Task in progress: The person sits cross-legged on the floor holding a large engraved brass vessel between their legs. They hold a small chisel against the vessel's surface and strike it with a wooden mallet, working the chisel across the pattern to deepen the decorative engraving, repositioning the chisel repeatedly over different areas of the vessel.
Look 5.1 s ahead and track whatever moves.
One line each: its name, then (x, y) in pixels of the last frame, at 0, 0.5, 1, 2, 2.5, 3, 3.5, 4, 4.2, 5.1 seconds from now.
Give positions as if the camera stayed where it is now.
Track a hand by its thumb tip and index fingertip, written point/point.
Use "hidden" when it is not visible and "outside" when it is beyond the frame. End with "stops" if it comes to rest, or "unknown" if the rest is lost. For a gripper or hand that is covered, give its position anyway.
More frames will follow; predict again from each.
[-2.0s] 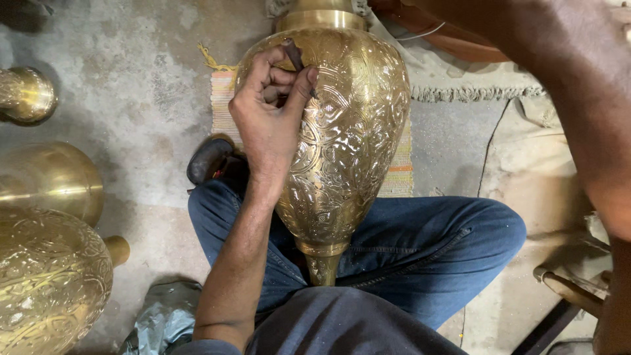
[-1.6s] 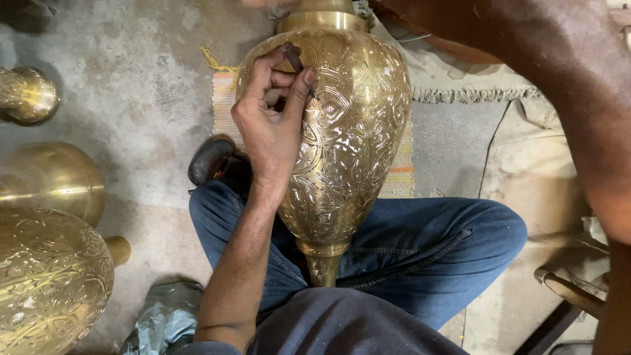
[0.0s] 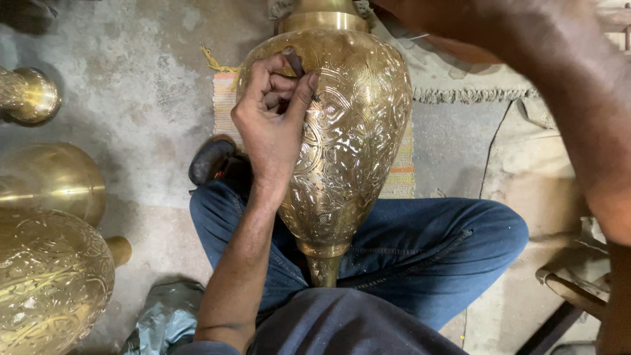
small metal chisel: (300, 70) (297, 68) (283, 67) (309, 38) (351, 79) stops
wooden block mallet: hidden hidden hidden (405, 29) (400, 39) (415, 43) (447, 38) (428, 27) (447, 36) (390, 58)
left hand: (311, 78)/(294, 63) (307, 79)/(290, 58) (298, 74)/(283, 56) (323, 57)/(314, 27) (345, 100)/(342, 73) (349, 99)/(347, 76) (350, 98)/(347, 77) (349, 99)/(348, 73) (346, 99)/(344, 78) (349, 96)/(343, 75)

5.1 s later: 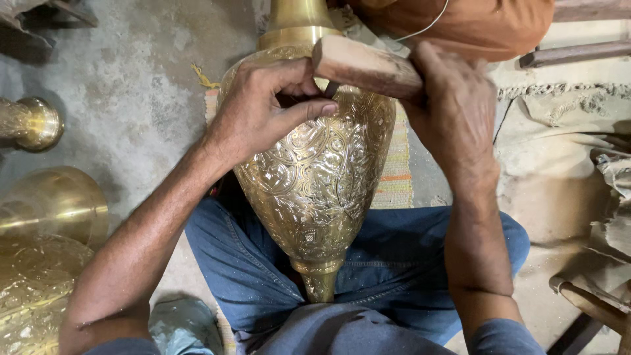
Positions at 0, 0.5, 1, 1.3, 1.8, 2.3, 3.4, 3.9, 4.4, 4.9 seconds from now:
small metal chisel: (330, 90) (330, 88) (331, 85) (330, 83) (329, 85) (330, 84) (330, 82) (330, 78) stops
wooden block mallet: (372, 68) (382, 67) (418, 42) (421, 42) (378, 64) (380, 62) (378, 63) (396, 42) (444, 34) (442, 34)
left hand: (330, 110)/(323, 88) (330, 110)/(321, 86) (328, 107)/(324, 78) (327, 106)/(320, 80) (330, 108)/(319, 85) (327, 106)/(317, 87) (329, 101)/(323, 74) (326, 97)/(321, 75) (327, 96)/(327, 68) (326, 96)/(325, 67)
right hand: (402, 81)/(421, 74) (407, 78)/(424, 67) (409, 77)/(427, 71) (404, 79)/(424, 62) (414, 80)/(424, 70) (404, 82)/(419, 64) (405, 87)/(419, 70) (414, 77)/(429, 62) (419, 76)/(432, 55) (414, 74)/(433, 52)

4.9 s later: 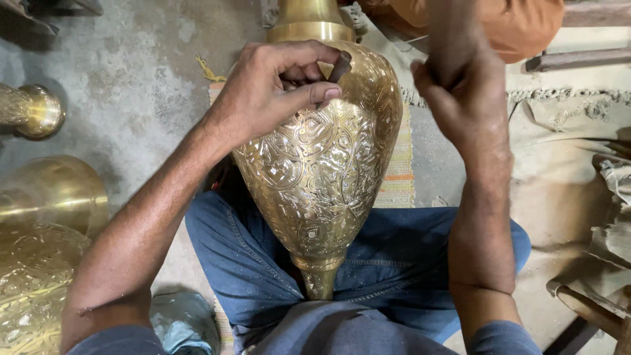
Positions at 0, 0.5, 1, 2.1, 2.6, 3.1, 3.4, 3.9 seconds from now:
wooden block mallet: (452, 35) (392, 46) (384, 55) (383, 56) (385, 56) (403, 36) (409, 33) (399, 39)
left hand: (332, 93)/(332, 64) (332, 91)/(333, 63) (332, 94)/(324, 74) (332, 91)/(332, 63) (332, 92)/(329, 66) (330, 89)/(331, 55) (332, 90)/(333, 62) (327, 88)/(329, 57)
right hand: (422, 74)/(442, 52) (416, 77)/(436, 72) (407, 75)/(422, 56) (408, 73)/(421, 66) (416, 87)/(423, 60) (404, 74)/(415, 60) (413, 74)/(426, 61) (413, 68)/(429, 47)

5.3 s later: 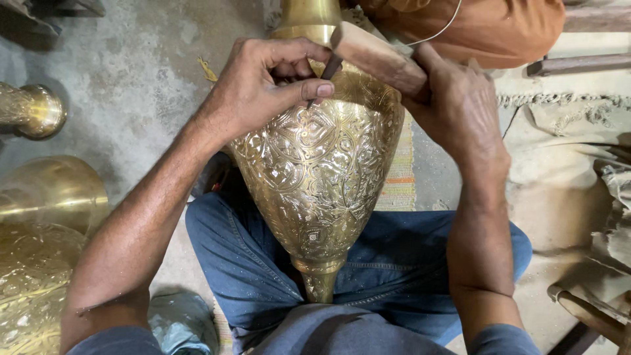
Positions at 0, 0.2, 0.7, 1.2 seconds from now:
wooden block mallet: (382, 60) (460, 45) (388, 49) (384, 58)
right hand: (410, 74)/(419, 69) (421, 67)/(435, 56) (407, 78)/(425, 68) (407, 76)/(427, 63)

